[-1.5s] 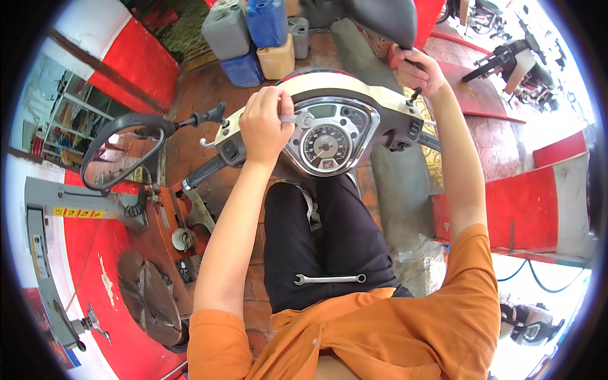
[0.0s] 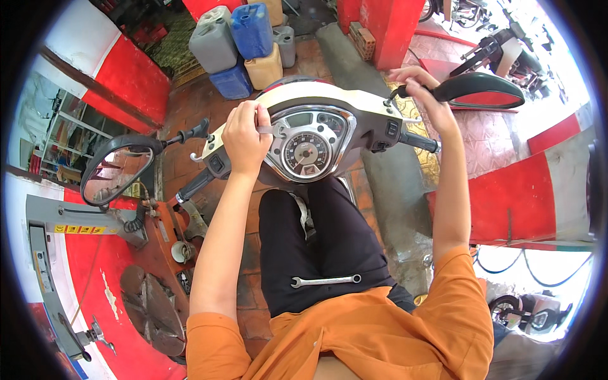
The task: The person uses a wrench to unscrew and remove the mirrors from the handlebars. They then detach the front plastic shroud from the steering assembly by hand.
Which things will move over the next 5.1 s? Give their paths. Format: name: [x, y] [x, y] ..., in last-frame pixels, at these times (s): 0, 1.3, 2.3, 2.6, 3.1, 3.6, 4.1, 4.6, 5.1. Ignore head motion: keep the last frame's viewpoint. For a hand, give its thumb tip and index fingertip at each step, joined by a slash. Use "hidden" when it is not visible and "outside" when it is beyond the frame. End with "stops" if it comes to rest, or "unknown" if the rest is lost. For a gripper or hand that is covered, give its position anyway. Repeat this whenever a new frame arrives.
black rear-view mirror: [477, 91] [259, 64] [283, 284] [291, 284] [289, 297] stops
silver combination wrench: [268, 129] [272, 128] [268, 235] [268, 236] [288, 246] [290, 241] [328, 250] [317, 230] [261, 102]
silver combination wrench: [326, 280] [326, 280] [326, 280] [326, 280] [326, 280] [327, 282] [396, 265] [420, 120] [409, 112]
left hand: [262, 105]/[259, 111] [266, 110]/[262, 110] [270, 183]/[284, 180] [244, 209]/[280, 211] [270, 221]/[307, 230] [279, 219]/[309, 225] [339, 256]/[322, 257] [321, 234]/[303, 237] [266, 93]/[250, 104]
right hand: [408, 85]/[405, 85] [328, 71]/[334, 62] [303, 279]/[314, 267] [311, 277]/[323, 268] [324, 281]/[321, 267] [343, 287]/[336, 277] [406, 272]/[402, 261] [428, 141]/[428, 130] [421, 127]/[420, 115]

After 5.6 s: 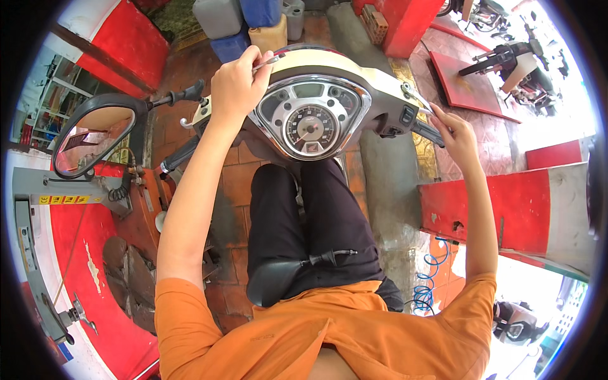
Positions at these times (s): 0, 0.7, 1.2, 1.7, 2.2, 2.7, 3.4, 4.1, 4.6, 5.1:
silver combination wrench: [266, 63] [267, 89] [267, 95] [265, 98] [263, 100] [261, 103] [274, 98] [277, 96] [282, 94] [263, 100]
silver combination wrench: [423, 103] [421, 90] [419, 91] [418, 82] [416, 87] [413, 76] [446, 61] [396, 63] [393, 59] [380, 62]
left hand: [272, 58]/[258, 66] [287, 87]/[267, 60] [277, 92]/[266, 61] [282, 86]/[264, 63] [268, 87]/[266, 62] [275, 89]/[259, 64] [288, 86]/[276, 60] [294, 87]/[272, 61] [297, 87]/[273, 63] [281, 88]/[266, 67]
right hand: [434, 121]/[432, 107] [428, 101]/[439, 108] [427, 101]/[429, 93] [426, 96]/[424, 83] [424, 99]/[425, 89] [419, 85]/[428, 87] [437, 69]/[439, 74] [398, 79]/[410, 79] [399, 75]/[409, 74] [384, 75]/[396, 75]

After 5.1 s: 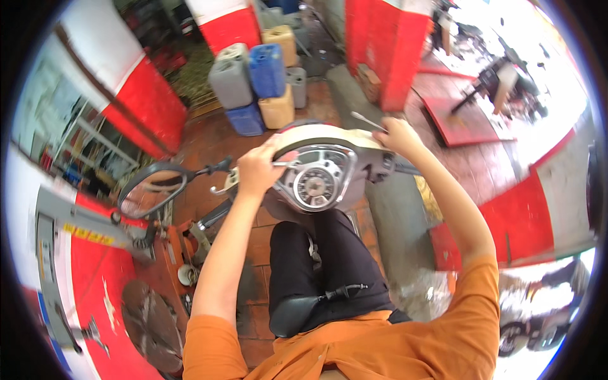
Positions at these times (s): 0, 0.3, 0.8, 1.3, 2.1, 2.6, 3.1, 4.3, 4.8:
silver combination wrench: [282, 163] [283, 162] [280, 164] [276, 175] [275, 132] [267, 131] [270, 133] hidden [267, 133]
silver combination wrench: [372, 123] [377, 124] [375, 129] [341, 149] [280, 124] [274, 122] [269, 125] hidden [266, 125]
small metal mirror adapter bolt: hidden [396, 133] [390, 137] [392, 137] [386, 137] stops
left hand: [295, 154]/[283, 137] [297, 151]/[284, 132] [294, 152]/[282, 133] [298, 155]/[292, 141] [280, 135]/[266, 142] [278, 128]/[269, 141] [272, 131]/[262, 143] unknown
right hand: [376, 134]/[386, 132] [388, 140]/[387, 130] [384, 141]/[383, 133] [350, 166]/[350, 149] [379, 132]/[387, 129] [383, 132]/[389, 131] [382, 136]/[386, 132] [386, 137]/[378, 127] [388, 142]/[383, 133]

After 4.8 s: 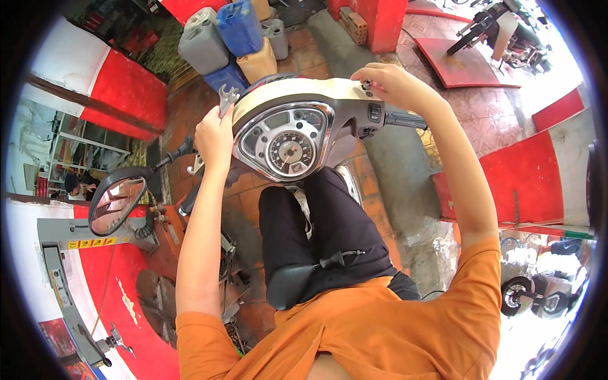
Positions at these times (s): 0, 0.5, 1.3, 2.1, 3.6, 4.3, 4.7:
silver combination wrench: [226, 104] [226, 105] [227, 104] [226, 104] [287, 272] [246, 100] [252, 111]
silver combination wrench: [223, 95] [223, 96] [225, 95] [224, 95] [295, 276] [245, 89] [246, 99]
small metal mirror adapter bolt: [366, 85] [366, 86] [369, 85] [369, 61] [328, 252] [388, 105] [374, 84]
left hand: [231, 104]/[224, 117] [231, 106]/[225, 118] [231, 106]/[222, 120] [232, 105]/[222, 120] [288, 252]/[297, 265] [245, 97]/[235, 103] [248, 103]/[239, 107]
right hand: [368, 90]/[361, 80] [361, 92]/[367, 85] [366, 87]/[370, 82] [381, 60]/[377, 53] [337, 245]/[332, 244] [400, 106]/[393, 103] [378, 82]/[376, 77]

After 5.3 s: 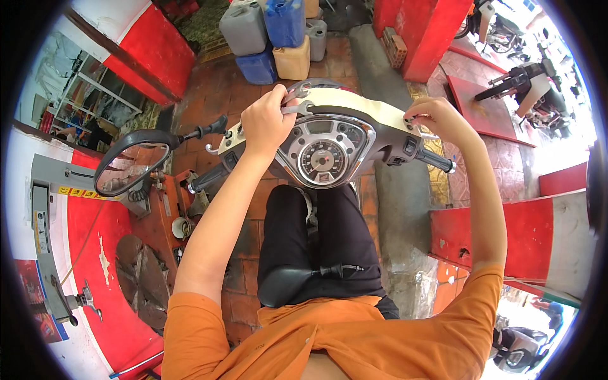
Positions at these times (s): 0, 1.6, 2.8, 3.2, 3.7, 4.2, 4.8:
right hand: [417, 121]/[410, 115] [410, 117]/[411, 114] [417, 122]/[412, 117] [414, 119]/[415, 113] [419, 119]/[412, 113] [408, 119]/[409, 115] [420, 117]/[424, 115]

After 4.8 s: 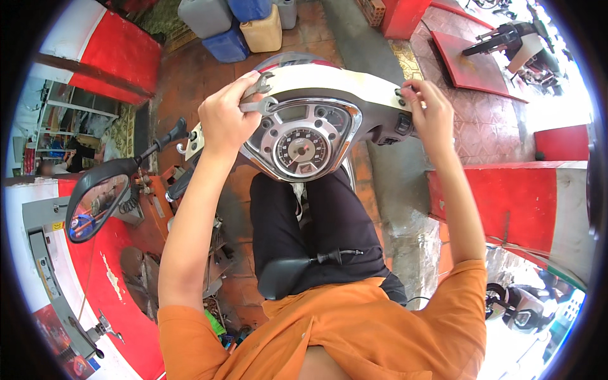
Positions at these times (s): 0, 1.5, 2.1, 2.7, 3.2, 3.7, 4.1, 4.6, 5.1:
silver combination wrench: [254, 106] [229, 136] [229, 132] [233, 126] [239, 118] [245, 115] [247, 113] [254, 108] [248, 104]
silver combination wrench: [255, 88] [223, 116] [228, 110] [236, 104] [242, 97] [248, 94] [251, 93] [257, 88] [250, 85]
left hand: [254, 95]/[255, 77] [234, 98]/[231, 88] [236, 96]/[238, 83] [240, 94]/[243, 81] [254, 93]/[247, 79] [248, 94]/[250, 76] [244, 97]/[252, 78] [251, 96]/[254, 78] [249, 92]/[252, 74]
right hand: [410, 85]/[414, 82] [406, 104]/[404, 88] [407, 99]/[405, 89] [407, 98]/[407, 91] [399, 95]/[403, 89] [388, 94]/[398, 86] [401, 90]/[402, 84] [404, 89]/[397, 84] [387, 84]/[399, 80]

